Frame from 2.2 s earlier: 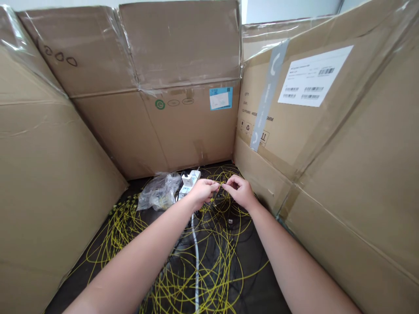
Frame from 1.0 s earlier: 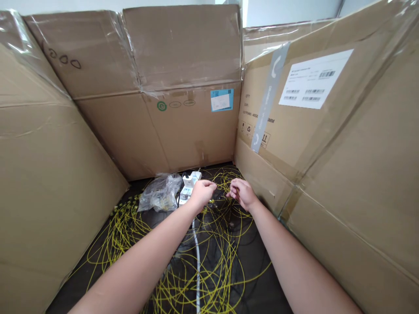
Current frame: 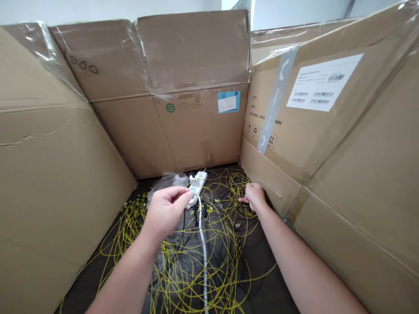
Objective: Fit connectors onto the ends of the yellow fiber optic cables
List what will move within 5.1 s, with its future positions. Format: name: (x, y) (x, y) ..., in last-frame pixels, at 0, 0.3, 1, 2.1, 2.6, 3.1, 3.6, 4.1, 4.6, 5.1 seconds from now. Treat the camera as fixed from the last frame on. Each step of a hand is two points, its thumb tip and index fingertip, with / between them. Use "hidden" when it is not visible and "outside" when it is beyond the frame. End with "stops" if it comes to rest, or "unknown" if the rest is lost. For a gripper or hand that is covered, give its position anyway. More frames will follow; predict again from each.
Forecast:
yellow fiber optic cable: (216, 188) (199, 192) (183, 219) (200, 199) (155, 197) (107, 292) (139, 247) (137, 256) (122, 290) (117, 295)
left hand: (193, 194)/(193, 199) (166, 202)/(169, 208) (176, 213)/(183, 223) (165, 220)/(171, 211) unknown
right hand: (242, 181)/(243, 184) (241, 179)/(242, 182) (213, 197)/(210, 188) (247, 185)/(245, 182) (232, 158)/(229, 158) (195, 159)/(195, 161) (161, 201)/(160, 200) (167, 230)/(146, 217) outside outside

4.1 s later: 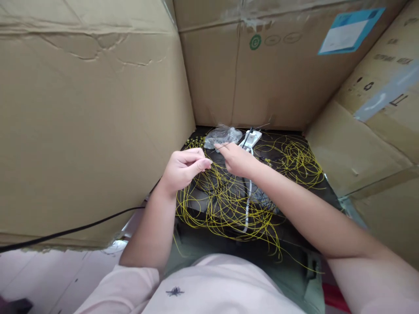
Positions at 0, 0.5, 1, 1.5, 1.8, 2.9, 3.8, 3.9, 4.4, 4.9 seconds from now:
yellow fiber optic cable: (213, 162) (204, 176) (200, 178) (197, 176) (196, 177) (204, 147) (206, 172) (208, 175) (226, 188) (244, 173)
left hand: (212, 163)/(211, 172) (205, 164)/(204, 172) (198, 165)/(198, 173) (195, 164)/(193, 173) (193, 164)/(193, 173) (207, 160)/(204, 140) (198, 187)/(219, 164) (201, 191)/(222, 166) (217, 201)/(250, 179) (218, 194)/(247, 156)
right hand: (227, 160)/(213, 145) (208, 207)/(201, 207) (205, 204)/(204, 210) (203, 212)/(204, 212) (203, 211)/(207, 210) (211, 148)/(205, 149) (220, 144)/(216, 146) (219, 146)/(216, 148) (218, 153)/(215, 155) (238, 164)/(225, 147)

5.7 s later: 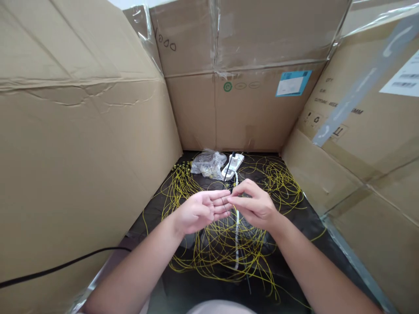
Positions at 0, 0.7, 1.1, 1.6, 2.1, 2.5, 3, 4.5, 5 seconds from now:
yellow fiber optic cable: (233, 206) (237, 230) (250, 214) (246, 183) (245, 185) (243, 190) (243, 189) (245, 189) (247, 192)
left hand: (214, 222)/(232, 193) (212, 218)/(231, 196) (219, 216)/(227, 193) (249, 183)/(252, 183) (245, 183)/(247, 187) (245, 190)/(247, 196) (245, 189)/(247, 194) (246, 190)/(247, 196) (245, 192)/(247, 197)
right hand: (236, 204)/(227, 202) (243, 231)/(233, 233) (247, 212)/(242, 210) (242, 185)/(239, 186) (246, 185)/(244, 183) (244, 187)/(242, 189) (245, 184)/(243, 190) (248, 186)/(247, 190) (253, 183)/(253, 188)

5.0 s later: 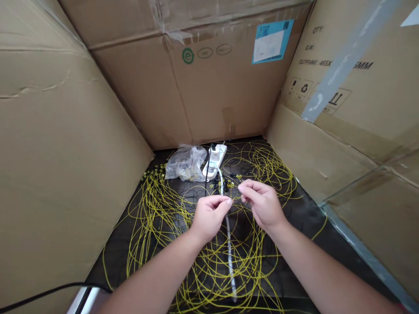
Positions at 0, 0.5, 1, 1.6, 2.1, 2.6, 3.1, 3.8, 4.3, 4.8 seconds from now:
yellow fiber optic cable: (234, 200) (242, 213) (240, 211) (241, 211) (241, 212) (241, 212) (232, 199) (227, 197) stops
small black and metal fiber connector: hidden hidden hidden hidden hidden hidden (237, 180) (229, 193) (228, 192) (227, 189)
left hand: (232, 201)/(235, 206) (243, 215)/(245, 222) (240, 212)/(243, 216) (242, 214)/(245, 217) (243, 213)/(246, 216) (241, 212)/(245, 216) (233, 200)/(233, 203) (227, 195)/(228, 200) stops
right hand: (240, 186)/(241, 192) (232, 186)/(228, 186) (231, 188)/(228, 188) (228, 192)/(226, 187) (226, 191)/(225, 186) (228, 188)/(227, 189) (237, 186)/(238, 182) (231, 196)/(227, 187) (230, 193)/(226, 188) (231, 196)/(224, 189)

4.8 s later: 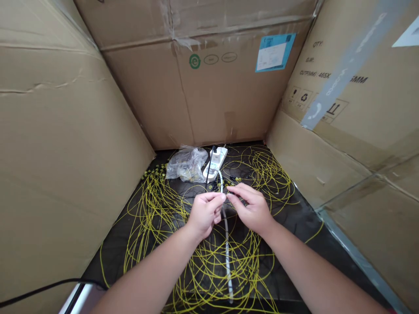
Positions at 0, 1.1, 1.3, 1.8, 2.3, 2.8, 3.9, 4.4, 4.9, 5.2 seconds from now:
right hand: (231, 197)/(224, 190) (230, 194)/(227, 196) (229, 194)/(227, 197) (233, 189)/(228, 189) (234, 190)/(232, 185) (235, 190)/(233, 185) (234, 192)/(230, 185) (233, 191)/(230, 187) stops

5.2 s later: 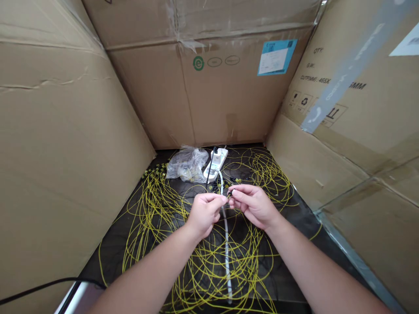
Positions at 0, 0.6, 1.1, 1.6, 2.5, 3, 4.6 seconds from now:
yellow fiber optic cable: (227, 199) (225, 199) (226, 199) (225, 199) (224, 197) (225, 198) (217, 127)
left hand: (229, 198)/(229, 203) (228, 198)/(228, 204) (228, 198)/(229, 203) (227, 197)/(227, 203) (227, 197)/(226, 204) (226, 197)/(227, 205) (185, 150)/(185, 153)
right hand: (233, 193)/(230, 189) (229, 198)/(227, 193) (231, 195)/(228, 192) (230, 196)/(229, 191) (229, 195)/(230, 191) (227, 197)/(228, 193) (282, 80)/(273, 89)

